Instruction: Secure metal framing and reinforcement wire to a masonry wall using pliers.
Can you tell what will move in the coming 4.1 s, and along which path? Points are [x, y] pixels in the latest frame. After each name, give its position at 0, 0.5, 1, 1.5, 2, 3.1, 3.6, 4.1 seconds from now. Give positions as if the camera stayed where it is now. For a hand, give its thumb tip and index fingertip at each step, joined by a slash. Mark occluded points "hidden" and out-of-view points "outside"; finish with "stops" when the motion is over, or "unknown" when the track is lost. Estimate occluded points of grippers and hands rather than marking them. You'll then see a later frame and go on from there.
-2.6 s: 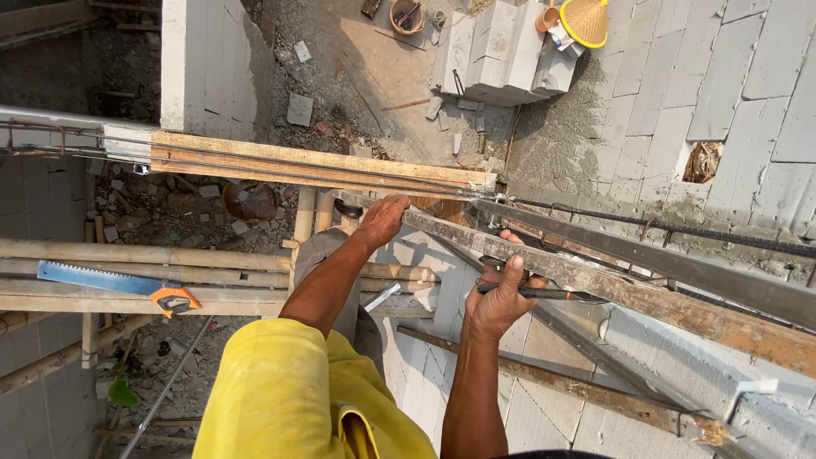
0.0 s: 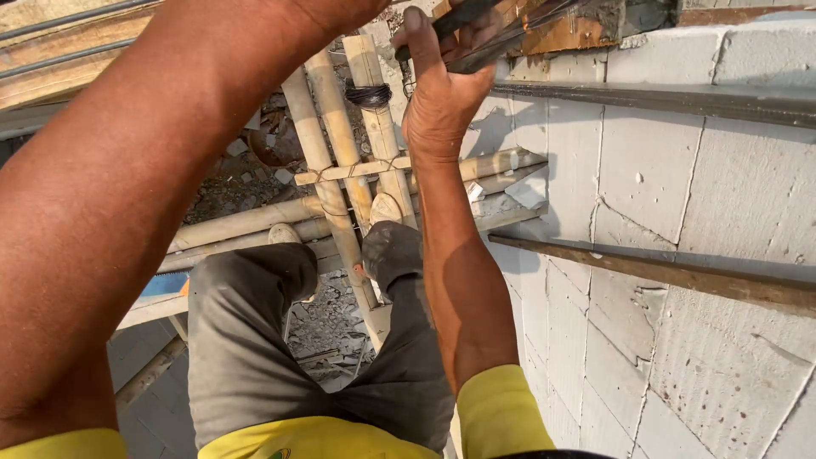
long weathered wooden strip: hidden hidden hidden [275, 31] [295, 7] [307, 15] [334, 30] [299, 43]
dark metal pliers: [482, 36] hidden hidden hidden outside outside outside outside
short piece of thin tie wire: hidden hidden [204, 116] [226, 64] [217, 77] [199, 80] hidden hidden

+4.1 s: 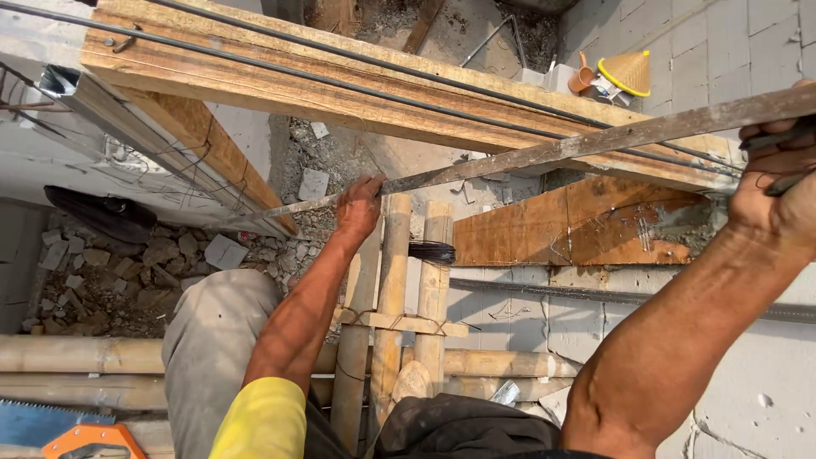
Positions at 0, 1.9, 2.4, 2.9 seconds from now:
long weathered wooden strip: [491, 163] [443, 178] [413, 178] [428, 173]
dark metal pliers: [788, 150] hidden hidden [766, 117]
left hand: [375, 194]/[382, 176] [385, 199]/[376, 184] [377, 197]/[370, 188] [369, 199]/[363, 187]

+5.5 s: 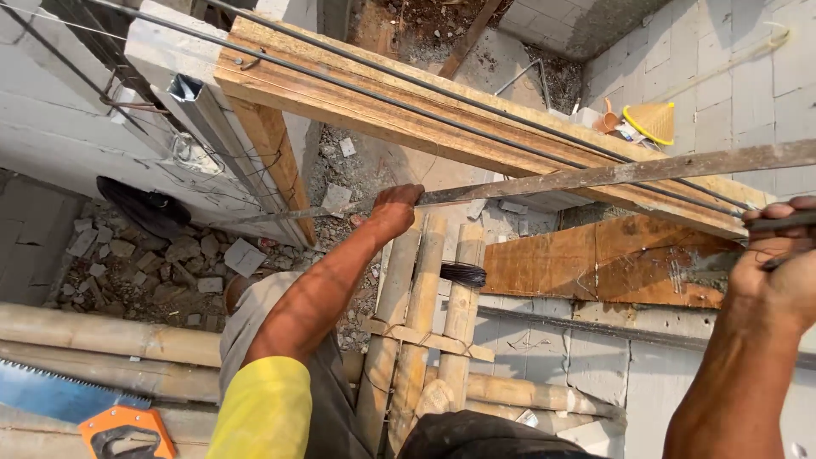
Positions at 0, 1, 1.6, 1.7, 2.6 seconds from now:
long weathered wooden strip: [510, 187] [446, 149] [429, 145] [439, 151] [435, 163]
dark metal pliers: [782, 232] [435, 335] [440, 323] [440, 320] [431, 298]
short piece of thin tie wire: hidden [380, 153] [377, 152] [425, 170] [430, 139]
left hand: [406, 202]/[420, 195] [403, 187]/[410, 179] [401, 185]/[408, 178] [405, 180]/[411, 173] [410, 165]/[419, 163]
right hand: outside/[809, 222] [446, 358]/[452, 353] [454, 348]/[458, 336] [455, 345]/[458, 335] [449, 307]/[449, 308]

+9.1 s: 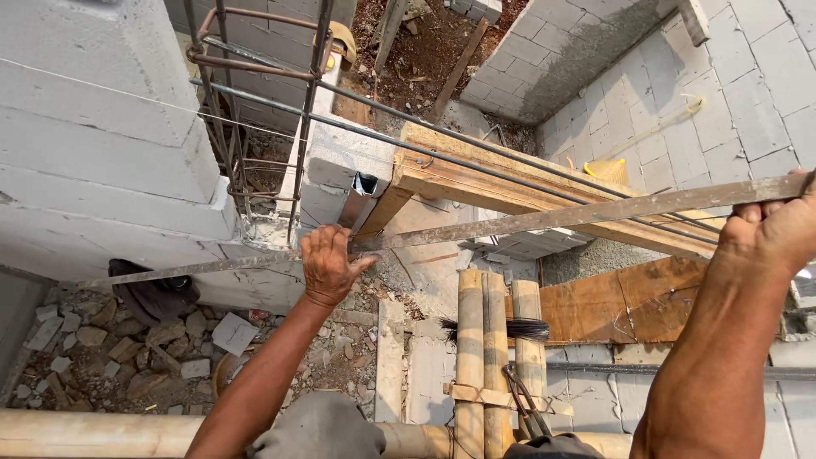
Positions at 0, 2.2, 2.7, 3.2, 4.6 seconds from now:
long weathered wooden strip: [446, 233] [563, 180] [426, 212] [423, 221] [411, 251]
short piece of thin tie wire: hidden outside hidden hidden [402, 263]
left hand: [375, 260]/[350, 231] [343, 190]/[334, 187] [308, 237]/[302, 231] [309, 233]/[306, 227] [320, 242]/[294, 245]
right hand: outside/[806, 186] [778, 148]/[751, 165] unknown

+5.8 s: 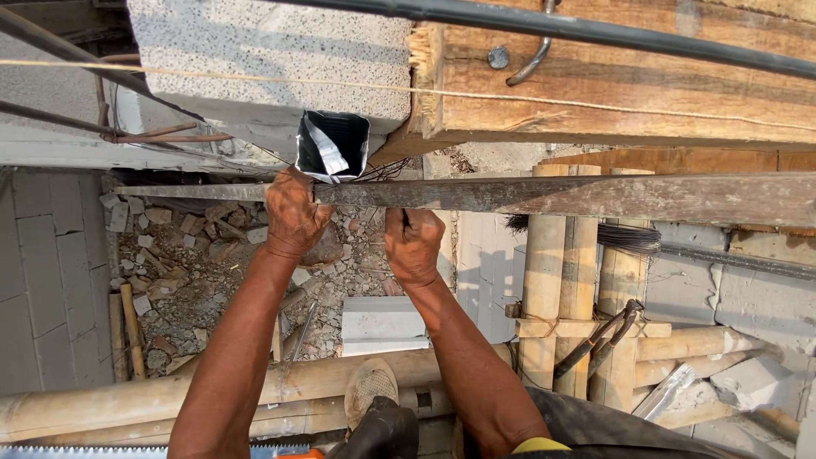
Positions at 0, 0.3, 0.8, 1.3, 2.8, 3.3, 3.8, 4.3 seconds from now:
long weathered wooden strip: [440, 194] [429, 196] [438, 182] [443, 156] [440, 194] [440, 191] [410, 183] [382, 181]
short piece of thin tie wire: [404, 221] [390, 232] [410, 228] [487, 221] [419, 226] [421, 229] [428, 226] [398, 213]
left hand: [332, 199]/[313, 191] [344, 204]/[316, 167] [327, 190]/[308, 186] [331, 179]/[289, 198] [330, 203]/[315, 186] [331, 208]/[314, 193] [340, 204]/[311, 202] [341, 203]/[308, 165]
right hand: [396, 210]/[395, 229] [393, 203]/[391, 208] [413, 230]/[412, 227] [480, 217]/[478, 214] [410, 221]/[415, 218] [409, 219]/[413, 220] [397, 190]/[400, 196] [380, 193]/[380, 196]

